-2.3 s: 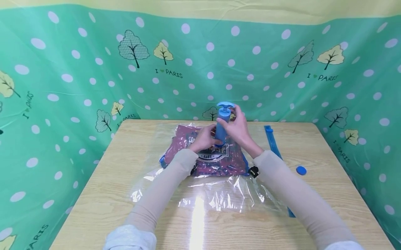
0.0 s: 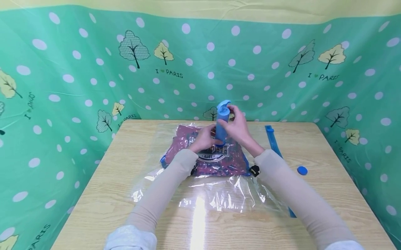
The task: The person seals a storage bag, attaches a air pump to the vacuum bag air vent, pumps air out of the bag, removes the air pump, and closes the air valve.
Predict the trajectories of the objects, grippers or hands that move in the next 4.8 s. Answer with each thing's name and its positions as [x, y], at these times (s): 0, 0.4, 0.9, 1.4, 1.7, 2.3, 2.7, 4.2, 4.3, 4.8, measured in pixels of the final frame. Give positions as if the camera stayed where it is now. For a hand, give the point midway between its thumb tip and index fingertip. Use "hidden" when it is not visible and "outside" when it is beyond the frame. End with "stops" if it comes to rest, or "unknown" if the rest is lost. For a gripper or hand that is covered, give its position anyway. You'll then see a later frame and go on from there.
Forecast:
blue hand air pump: [222, 124] [223, 123] [223, 124] [223, 123] [223, 123] [224, 122] [224, 122] [229, 125] [230, 125] [232, 126]
left hand: [220, 135] [220, 134] [220, 134] [220, 135] [220, 135] [221, 135] [221, 134] [165, 132] [160, 134] [144, 143]
right hand: [221, 112] [219, 113] [220, 114] [223, 111] [221, 113] [221, 113] [220, 113] [226, 114] stops

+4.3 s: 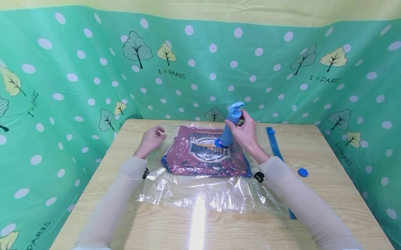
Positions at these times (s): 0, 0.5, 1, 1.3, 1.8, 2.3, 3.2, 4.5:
blue hand air pump: [231, 126] [233, 127] [235, 127] [236, 128] [239, 128] [241, 129] [248, 130] [262, 133]
left hand: [162, 134] [145, 143] [145, 147] [146, 150] [146, 154] stops
right hand: [229, 115] [230, 116] [233, 117] [234, 117] [236, 118] [239, 118] [246, 119] [262, 122]

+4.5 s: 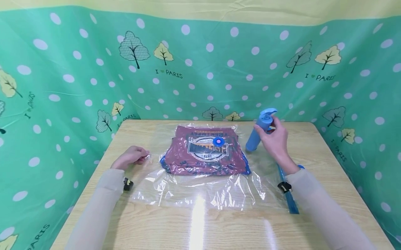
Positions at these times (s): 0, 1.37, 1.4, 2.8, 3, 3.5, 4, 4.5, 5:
blue hand air pump: [259, 131] [277, 133] [278, 134] [302, 134] [304, 134] [309, 136] stops
right hand: [260, 121] [279, 123] [280, 123] [306, 123] [309, 123] [315, 124] [316, 124] [310, 153] [301, 170]

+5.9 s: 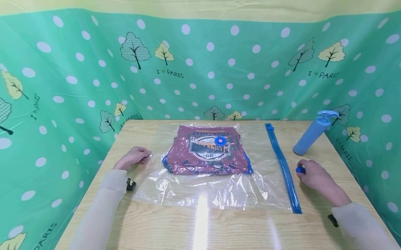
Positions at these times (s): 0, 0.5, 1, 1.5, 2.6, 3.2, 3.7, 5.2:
round blue valve cap: [301, 169] [300, 169] [297, 164] [293, 162] [279, 156] [267, 152] [260, 150] [238, 144]
right hand: [299, 171] [298, 172] [294, 166] [291, 163] [275, 157] [265, 154] [258, 150] [234, 145]

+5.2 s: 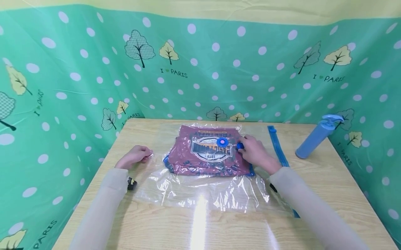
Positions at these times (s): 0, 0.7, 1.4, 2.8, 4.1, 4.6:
round blue valve cap: [240, 146] [229, 142] [221, 142] stops
right hand: [236, 146] [226, 143] [219, 142] stops

